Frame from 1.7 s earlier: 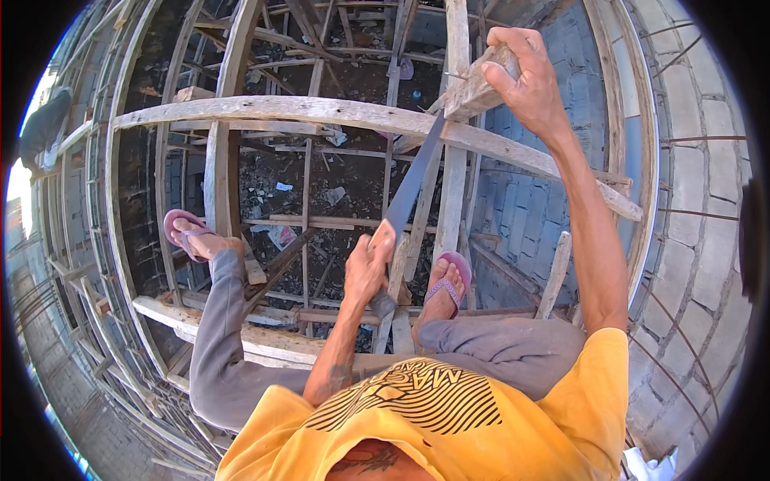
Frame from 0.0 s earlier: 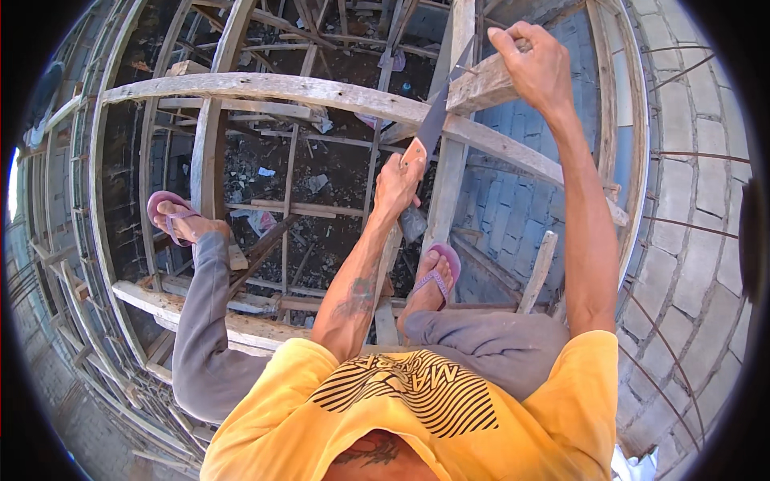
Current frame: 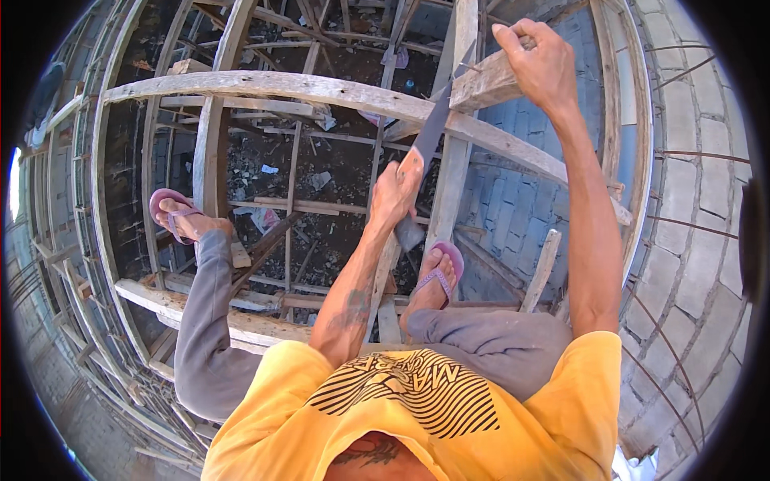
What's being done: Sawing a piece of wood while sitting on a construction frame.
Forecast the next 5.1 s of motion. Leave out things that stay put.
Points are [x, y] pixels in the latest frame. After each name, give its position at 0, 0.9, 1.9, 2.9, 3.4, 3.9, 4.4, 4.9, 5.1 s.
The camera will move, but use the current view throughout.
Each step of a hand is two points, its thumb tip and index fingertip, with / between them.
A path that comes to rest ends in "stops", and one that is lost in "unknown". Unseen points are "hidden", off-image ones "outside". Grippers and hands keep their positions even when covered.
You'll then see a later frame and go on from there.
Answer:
hand saw with orange wooden handle: [425, 141] [411, 137] [414, 148] [408, 162] [414, 164] [399, 186] [391, 200] [430, 135] [424, 136]
left hand: [414, 171]/[403, 183] [406, 163]/[397, 179] [408, 176]/[401, 192] [402, 182]/[395, 197] [406, 182]/[399, 199] [395, 201]/[392, 218] [392, 213]/[385, 233] [423, 163]/[413, 149] [419, 172]/[409, 148]
right hand: [492, 28]/[507, 36] [487, 24]/[500, 31] [489, 28]/[500, 38] [505, 33]/[503, 33] [510, 36]/[506, 38] [510, 37]/[507, 37] [516, 38]/[512, 38] [512, 35]/[510, 37] [509, 33]/[506, 36]

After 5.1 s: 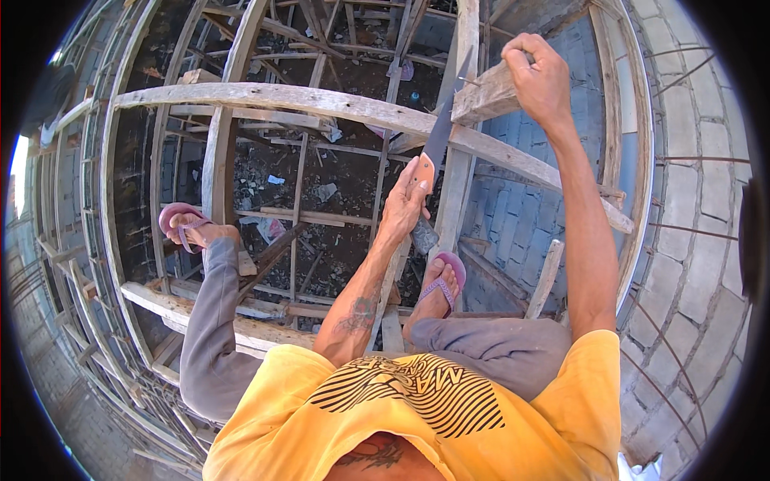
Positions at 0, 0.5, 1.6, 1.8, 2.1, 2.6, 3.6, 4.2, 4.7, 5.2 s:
hand saw with orange wooden handle: [433, 149] [425, 150] [399, 193] [392, 191] [402, 197] [439, 130] [404, 175] [414, 157] [405, 173] [397, 190]
left hand: [427, 184]/[418, 161] [411, 175]/[401, 185] [374, 235]/[371, 222] [367, 230]/[365, 232] [378, 234]/[375, 242] [425, 156]/[415, 166] [386, 200]/[381, 208] [396, 187]/[389, 197] [388, 203]/[383, 211] [381, 214]/[379, 223]
right hand: [513, 51]/[511, 53] [524, 54]/[517, 57] [537, 57]/[527, 57] [534, 55]/[523, 56] [534, 56]/[523, 56] [528, 55]/[518, 54] [531, 64]/[519, 62] [523, 62]/[514, 60] [524, 63]/[515, 62] [527, 62]/[519, 63]

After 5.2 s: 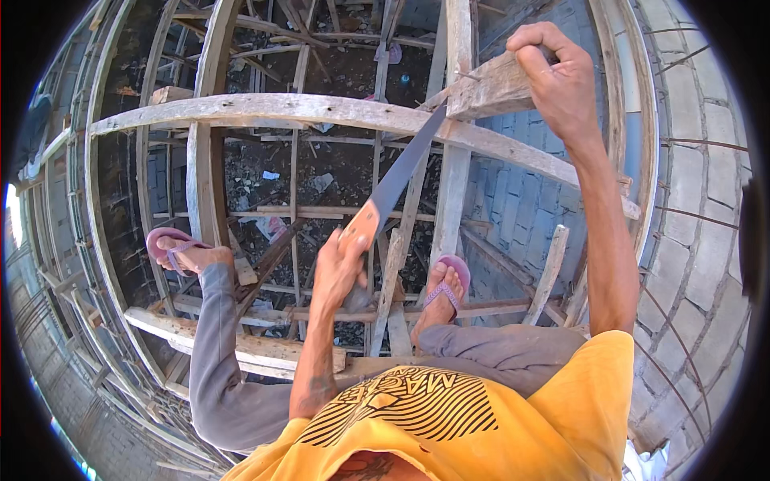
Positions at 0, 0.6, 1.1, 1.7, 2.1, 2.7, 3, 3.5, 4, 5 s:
hand saw with orange wooden handle: [384, 197] [411, 132] [406, 143] [415, 158] [413, 145] [388, 211] [417, 143] [408, 181] [391, 211] [399, 196]
left hand: [369, 226]/[368, 234] [398, 183]/[393, 192] [391, 187]/[390, 197] [398, 201]/[394, 209] [400, 190]/[396, 198] [373, 241]/[375, 244] [403, 188]/[402, 197] [389, 221]/[388, 227] [380, 236]/[381, 241] [382, 228]/[383, 232]
right hand: [523, 46]/[514, 47] [510, 39]/[502, 40] [509, 39]/[500, 39] [516, 45]/[508, 44] [509, 41]/[502, 43] [520, 46]/[513, 46] [513, 46]/[504, 46] [517, 44]/[509, 44] [520, 46]/[513, 47] [525, 41]/[517, 42]

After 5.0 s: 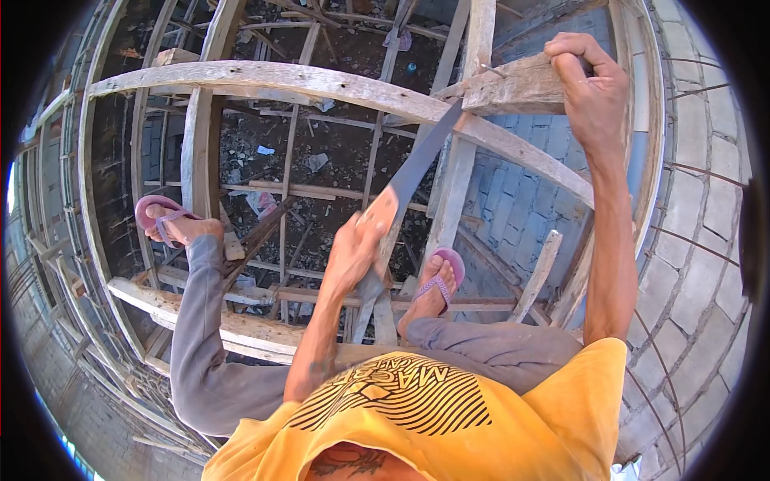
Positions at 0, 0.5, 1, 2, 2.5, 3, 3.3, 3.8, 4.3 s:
hand saw with orange wooden handle: [403, 184] [421, 149] [421, 138] [424, 125] [411, 121] [423, 137] [426, 132] [434, 127] [413, 152]
left hand: [383, 215]/[383, 220] [399, 188]/[397, 194] [408, 182]/[405, 190] [407, 172]/[388, 145] [401, 170]/[382, 139] [411, 178]/[397, 158] [401, 149]/[404, 159] [416, 157]/[416, 161] [388, 181]/[386, 191]
right hand: [555, 48]/[546, 48] [550, 45]/[543, 45] [546, 44]/[539, 45] [520, 29]/[514, 30] [495, 13]/[485, 11] [511, 39]/[507, 40] [519, 41]/[535, 31] [538, 45]/[556, 57] [543, 45]/[553, 53]

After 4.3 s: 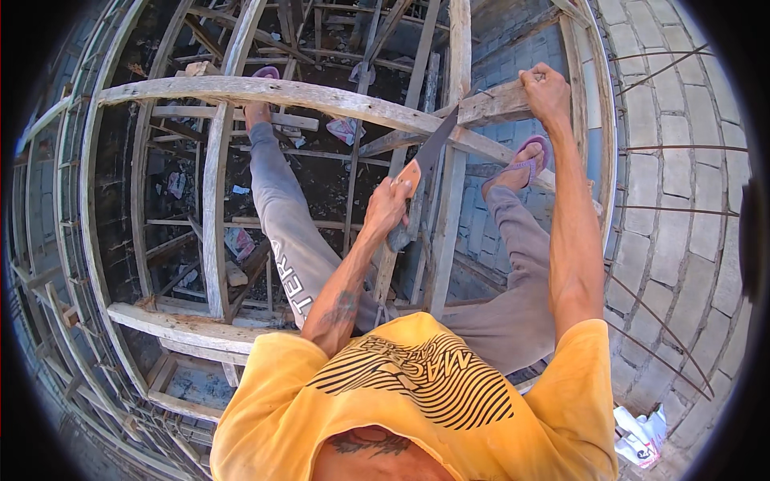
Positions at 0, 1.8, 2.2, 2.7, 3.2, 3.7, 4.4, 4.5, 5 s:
hand saw with orange wooden handle: [425, 159] [437, 133] [437, 133] [439, 128] [436, 133] [435, 134] [403, 195] [408, 184] [421, 168]
left hand: [407, 183]/[402, 193] [414, 166]/[409, 180] [429, 151]/[421, 165] [432, 148]/[421, 160] [428, 150]/[422, 163] [426, 153]/[420, 166] [397, 211]/[392, 222] [398, 204]/[393, 214] [413, 185]/[407, 200]

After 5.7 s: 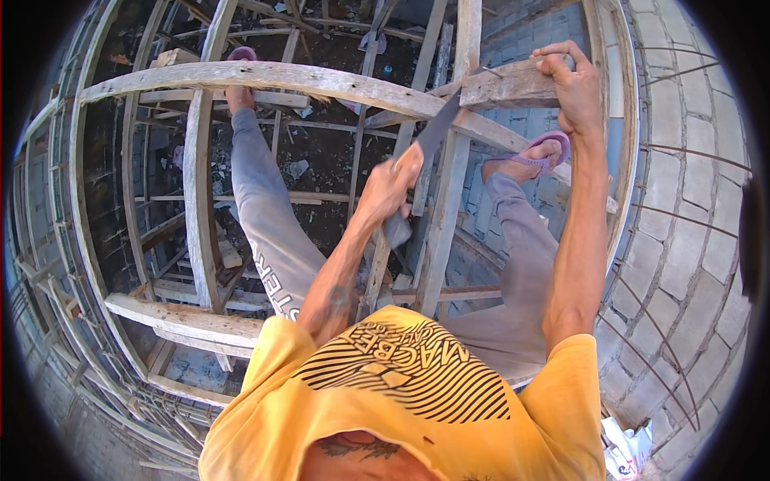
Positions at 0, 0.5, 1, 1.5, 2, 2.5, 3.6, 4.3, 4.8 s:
hand saw with orange wooden handle: [426, 142] [418, 158] [407, 160] [388, 177] [385, 181] [386, 182] [427, 110] [381, 186] [388, 179]
left hand: [417, 166]/[409, 182] [402, 185]/[397, 195] [394, 184]/[387, 196] [376, 197]/[373, 205] [372, 200]/[370, 207] [376, 202]/[371, 217] [420, 135]/[411, 151] [373, 202]/[370, 213] [382, 195]/[377, 208]
right hand: [543, 59]/[539, 55] [543, 58]/[540, 53] [541, 53]/[538, 52] [540, 50]/[538, 52] [542, 53]/[540, 53] [542, 53]/[539, 52] [525, 51]/[524, 51] [532, 49]/[529, 47] [532, 53]/[530, 53]

